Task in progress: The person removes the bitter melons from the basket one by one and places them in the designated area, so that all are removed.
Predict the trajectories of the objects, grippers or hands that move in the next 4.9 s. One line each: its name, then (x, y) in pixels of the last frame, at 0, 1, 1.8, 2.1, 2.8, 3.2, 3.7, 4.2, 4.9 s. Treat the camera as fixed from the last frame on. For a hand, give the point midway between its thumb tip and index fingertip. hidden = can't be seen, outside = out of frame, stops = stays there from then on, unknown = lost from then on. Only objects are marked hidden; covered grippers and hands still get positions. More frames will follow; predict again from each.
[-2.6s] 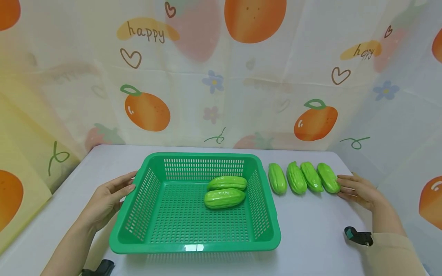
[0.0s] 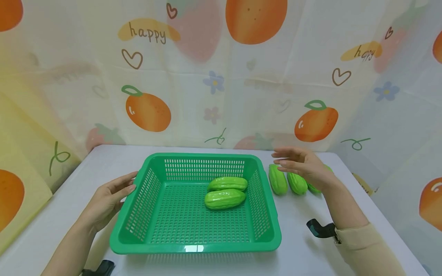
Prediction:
right hand: (273, 157) (240, 163) (220, 177) (218, 181) (215, 189) (215, 193) (217, 199) (216, 202) (215, 197)

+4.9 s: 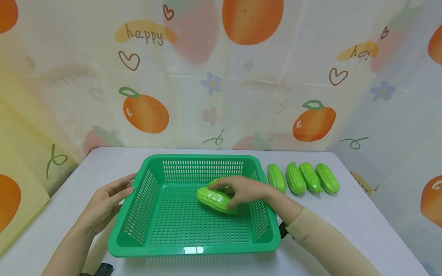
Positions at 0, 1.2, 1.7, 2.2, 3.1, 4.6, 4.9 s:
green bitter melon: (217, 201) (221, 186) (231, 175) (247, 170) (266, 170) (287, 207) (288, 211)
right hand: (214, 198) (219, 185) (231, 176) (246, 167) (265, 163) (284, 199) (284, 203)

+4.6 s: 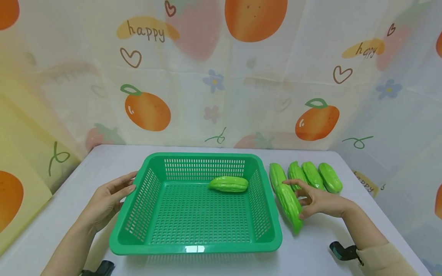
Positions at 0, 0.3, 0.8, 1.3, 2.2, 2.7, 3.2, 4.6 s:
green bitter melon: (289, 206) (290, 211) (289, 215) (289, 215) (287, 223) stops
right hand: (286, 199) (286, 203) (284, 205) (284, 204) (286, 204) (287, 204) (292, 198) (266, 162)

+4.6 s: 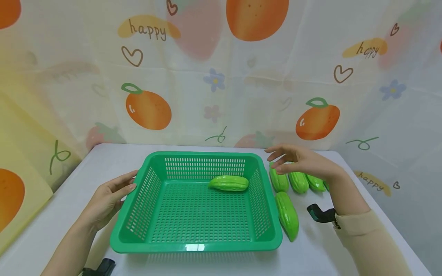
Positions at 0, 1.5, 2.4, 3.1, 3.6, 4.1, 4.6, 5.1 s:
green bitter melon: (229, 183) (229, 183) (229, 183) (229, 194) (230, 196) (224, 194) (219, 190) (219, 181)
right hand: (266, 161) (215, 150) (209, 174) (215, 190) (221, 192) (215, 190) (208, 186) (208, 176)

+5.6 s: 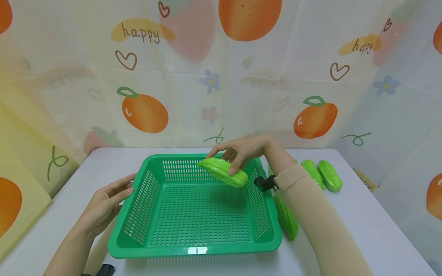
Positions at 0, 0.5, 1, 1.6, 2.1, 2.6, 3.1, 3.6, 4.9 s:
green bitter melon: (224, 172) (234, 166) (244, 162) (263, 161) (278, 163) (295, 169) (304, 181) (309, 193) (312, 211)
right hand: (213, 167) (223, 160) (234, 156) (252, 154) (271, 156) (286, 159) (297, 172) (302, 184) (304, 198)

